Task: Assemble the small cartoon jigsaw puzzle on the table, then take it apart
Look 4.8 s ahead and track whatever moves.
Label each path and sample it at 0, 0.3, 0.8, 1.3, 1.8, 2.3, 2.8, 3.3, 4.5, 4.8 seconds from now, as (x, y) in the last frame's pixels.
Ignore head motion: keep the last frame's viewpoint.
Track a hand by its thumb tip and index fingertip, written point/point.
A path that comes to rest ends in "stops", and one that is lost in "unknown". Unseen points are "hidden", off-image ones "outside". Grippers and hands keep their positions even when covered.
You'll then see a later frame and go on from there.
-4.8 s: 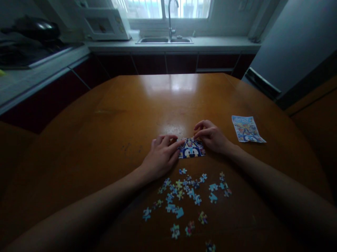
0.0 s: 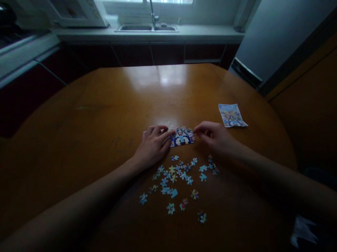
pink and blue jigsaw piece: (215, 171) (215, 171) (216, 173) (216, 173) (215, 164) (187, 125) (190, 128) stops
right hand: (199, 134)/(193, 135) (219, 170)/(217, 175) (221, 172)/(220, 178) (223, 172)/(219, 177) (222, 168)/(220, 173) (190, 125)/(188, 126) (191, 127)/(190, 128) (190, 127)/(189, 130) (196, 122)/(190, 127) (194, 124)/(189, 128)

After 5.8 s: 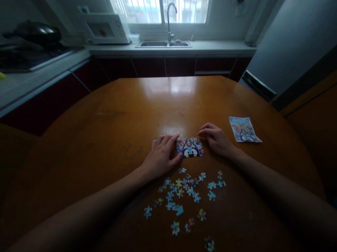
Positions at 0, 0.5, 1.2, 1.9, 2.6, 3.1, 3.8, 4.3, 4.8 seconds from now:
left hand: (181, 153)/(181, 137) (176, 147)/(182, 143) (177, 149)/(183, 143) (176, 149)/(179, 143) (177, 150)/(183, 142) (178, 150)/(184, 143) (177, 149)/(183, 138) stops
right hand: (202, 134)/(198, 138) (203, 139)/(197, 143) (204, 139)/(198, 143) (203, 139)/(197, 143) (204, 138)/(198, 142) (203, 139)/(198, 144) (205, 137)/(198, 141) (205, 137)/(199, 141) (202, 148)/(198, 149)

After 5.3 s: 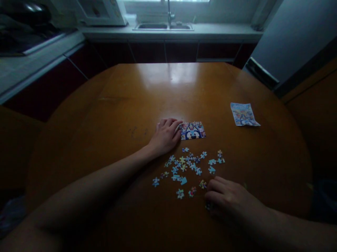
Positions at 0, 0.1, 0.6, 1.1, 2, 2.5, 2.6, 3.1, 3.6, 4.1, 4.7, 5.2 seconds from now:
dark multicolored jigsaw piece: (209, 205) (209, 205) (211, 204) (210, 166) (180, 122) stops
right hand: (211, 203)/(209, 203) (211, 202)/(210, 204) (216, 201)/(209, 204) (215, 172)/(211, 177) (180, 121)/(179, 121) (180, 122)/(179, 123) (180, 122)/(179, 122) (185, 114)/(181, 115) (187, 118)/(182, 123) (190, 114)/(184, 118) (189, 115)/(184, 119) (190, 112)/(185, 116)

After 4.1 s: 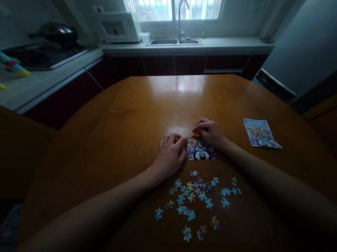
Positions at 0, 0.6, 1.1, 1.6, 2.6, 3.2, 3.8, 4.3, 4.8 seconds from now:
right hand: (200, 130)/(193, 134) (199, 131)/(193, 136) (200, 128)/(194, 132) (202, 125)/(197, 129) stops

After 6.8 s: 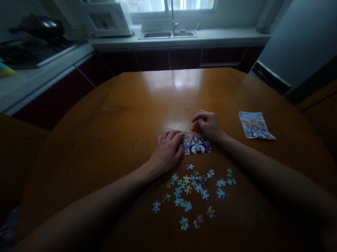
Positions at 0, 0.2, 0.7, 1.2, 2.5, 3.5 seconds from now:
small greenish multicolored jigsaw piece: (167, 197) (167, 197) (167, 197) (167, 197) (168, 201) (189, 129)
right hand: (199, 121)/(193, 123) (199, 121)/(193, 123) (199, 120)/(193, 123) (199, 121)/(193, 124) (171, 198)/(172, 200) (191, 129)/(190, 130)

